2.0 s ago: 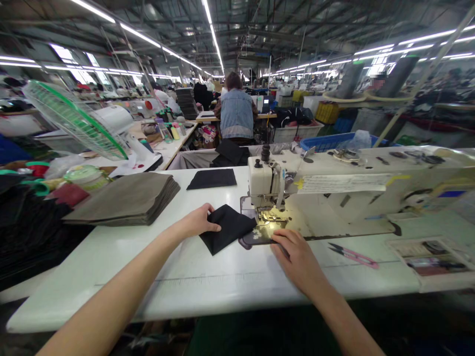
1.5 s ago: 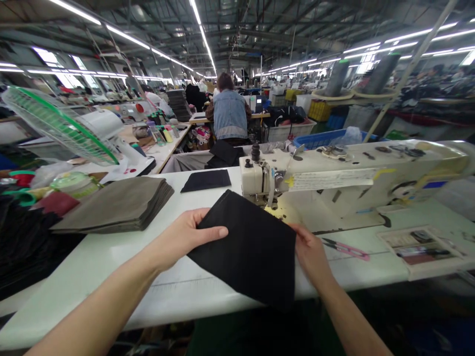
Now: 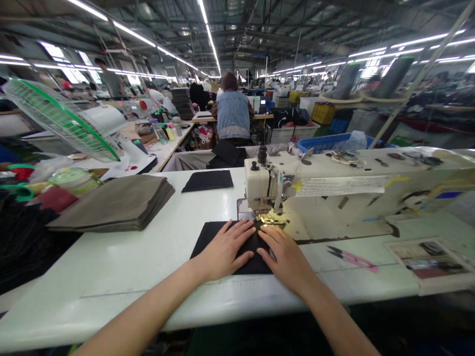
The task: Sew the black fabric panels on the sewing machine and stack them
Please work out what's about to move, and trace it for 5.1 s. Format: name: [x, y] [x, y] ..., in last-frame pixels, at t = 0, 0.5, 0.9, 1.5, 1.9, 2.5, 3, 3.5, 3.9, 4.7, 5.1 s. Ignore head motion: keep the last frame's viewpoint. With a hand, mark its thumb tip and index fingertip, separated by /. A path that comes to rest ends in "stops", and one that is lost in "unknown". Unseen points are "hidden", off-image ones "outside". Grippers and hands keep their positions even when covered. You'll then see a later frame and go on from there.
black fabric panel: [232, 247] [230, 243] [229, 243] [225, 210] [223, 205] [222, 207] [214, 179] hidden hidden hidden hidden
black fabric panel with olive backing: [114, 200] [114, 200] [114, 200] [114, 200] [114, 200] [114, 200] [114, 200] [105, 206] [115, 201] [227, 272] [226, 256]
left hand: [252, 255]/[258, 231] [252, 251]/[258, 226] [251, 289]/[271, 268] [246, 236]/[257, 226] [246, 228]/[255, 219] [246, 231]/[254, 219] [227, 218]/[218, 202] [143, 208]/[139, 204] [127, 195]/[123, 197] [213, 323]/[210, 324] [212, 241]/[207, 249]
right hand: [261, 247]/[256, 233] [261, 245]/[256, 231] [272, 278]/[263, 261] [260, 236]/[256, 232] [266, 244]/[260, 234] [268, 248]/[261, 237] [268, 252]/[263, 239] [267, 256]/[263, 240] [268, 256]/[263, 241] [280, 298]/[268, 306] [255, 239]/[255, 219]

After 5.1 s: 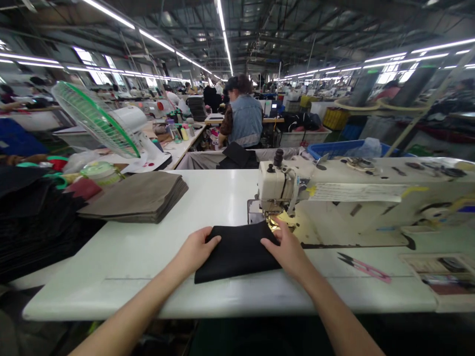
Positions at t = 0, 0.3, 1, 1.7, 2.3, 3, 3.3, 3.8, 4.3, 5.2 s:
black fabric panel with olive backing: [237, 251] [242, 258] [244, 258] [242, 261] [243, 265] [243, 263] [250, 262] [239, 244] [238, 240] [239, 214]
left hand: [224, 237]/[218, 243] [221, 241]/[216, 249] [221, 241]/[216, 248] [214, 241]/[212, 249] [214, 243]/[213, 248] [247, 260]/[248, 237] [249, 259]/[239, 231] [263, 254]/[265, 227] [263, 250]/[265, 224] [259, 249]/[268, 233]
right hand: [265, 238]/[265, 219] [269, 251]/[266, 249] [273, 246]/[266, 243] [273, 249]/[268, 247] [272, 252]/[268, 248] [257, 255]/[249, 238] [274, 264]/[266, 248] [269, 248]/[265, 233] [269, 245]/[264, 231] [271, 240]/[269, 233]

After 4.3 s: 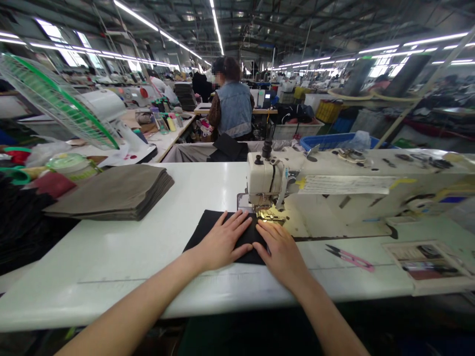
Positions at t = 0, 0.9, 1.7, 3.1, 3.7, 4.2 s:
black fabric panel with olive backing: [224, 237] [225, 211] [221, 199] [208, 197] [229, 241] [229, 241]
left hand: [252, 246]/[255, 220] [248, 245]/[257, 229] [246, 226]/[255, 214] [188, 191]/[183, 173] [220, 259]/[235, 231] [249, 247]/[255, 225]
right hand: [257, 241]/[253, 226] [260, 236]/[258, 229] [261, 241]/[259, 230] [271, 242]/[267, 238] [229, 245]/[227, 225] [258, 245]/[254, 229]

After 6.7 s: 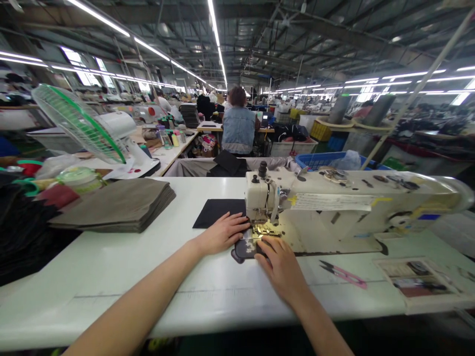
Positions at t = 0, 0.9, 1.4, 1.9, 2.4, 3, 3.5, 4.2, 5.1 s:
black fabric panel with olive backing: [116, 202] [98, 205] [103, 208] [173, 220] [234, 285] [230, 273] [235, 265] [236, 263] [228, 268]
left hand: [242, 235]/[252, 226] [157, 206]/[156, 204] [143, 207]/[140, 205] [198, 240]/[198, 245] [204, 339]/[212, 343] [212, 270]/[208, 280] [214, 252]/[210, 259] [214, 251]/[210, 257] [205, 248]/[204, 256]
right hand: [258, 254]/[256, 242] [256, 264]/[257, 248] [256, 264]/[257, 249] [255, 268]/[253, 247] [289, 329]/[256, 305] [261, 262]/[257, 256] [262, 256]/[256, 254] stops

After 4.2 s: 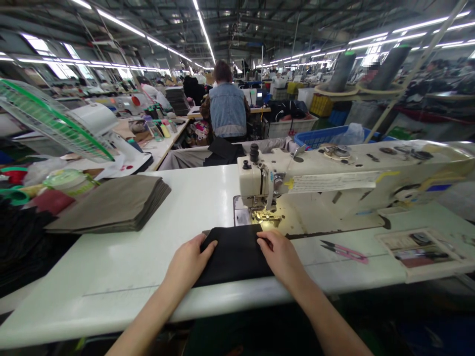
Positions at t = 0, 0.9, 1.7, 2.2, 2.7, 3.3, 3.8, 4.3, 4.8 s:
black fabric panel with olive backing: [233, 254] [232, 258] [236, 254] [225, 246] [225, 242] [222, 239] [219, 214] [216, 204] [217, 203]
left hand: [214, 242]/[210, 247] [204, 239]/[204, 247] [233, 259]/[225, 233] [250, 256]/[250, 227] [249, 252]/[250, 225] [246, 281]/[262, 262] [242, 242]/[253, 230] [241, 226]/[250, 216] [240, 221]/[240, 204]
right hand: [260, 240]/[255, 237] [260, 242]/[255, 240] [256, 252]/[250, 236] [256, 245]/[251, 232] [255, 242]/[250, 229] [264, 274]/[257, 256] [257, 236]/[253, 230] [259, 240]/[255, 232] [260, 243]/[255, 235]

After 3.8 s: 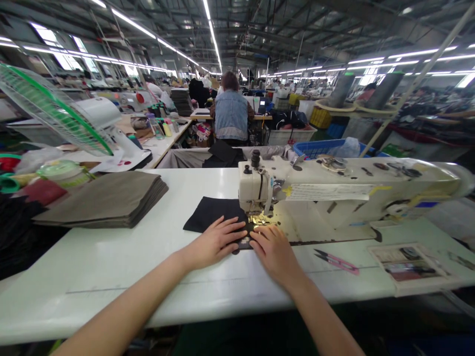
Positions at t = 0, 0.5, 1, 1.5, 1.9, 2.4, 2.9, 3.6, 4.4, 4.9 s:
black fabric panel with olive backing: [217, 217] [214, 206] [215, 205] [216, 196] [215, 243] [224, 252] [222, 245] [221, 242] [217, 216] [214, 206]
left hand: [237, 246]/[249, 235] [237, 230]/[247, 220] [237, 225]/[237, 207] [203, 206]/[212, 197] [206, 252]/[220, 239] [231, 261]/[232, 237] [240, 250]/[244, 228] [238, 249]/[243, 226] [237, 239]/[249, 231] [236, 228]/[247, 220]
right hand: [253, 241]/[249, 234] [254, 245]/[250, 236] [255, 248]/[251, 239] [259, 251]/[255, 244] [261, 245]/[256, 247] [246, 253]/[241, 238] [250, 245]/[244, 232] [253, 249]/[247, 236] [253, 237]/[249, 232] [254, 244]/[249, 235]

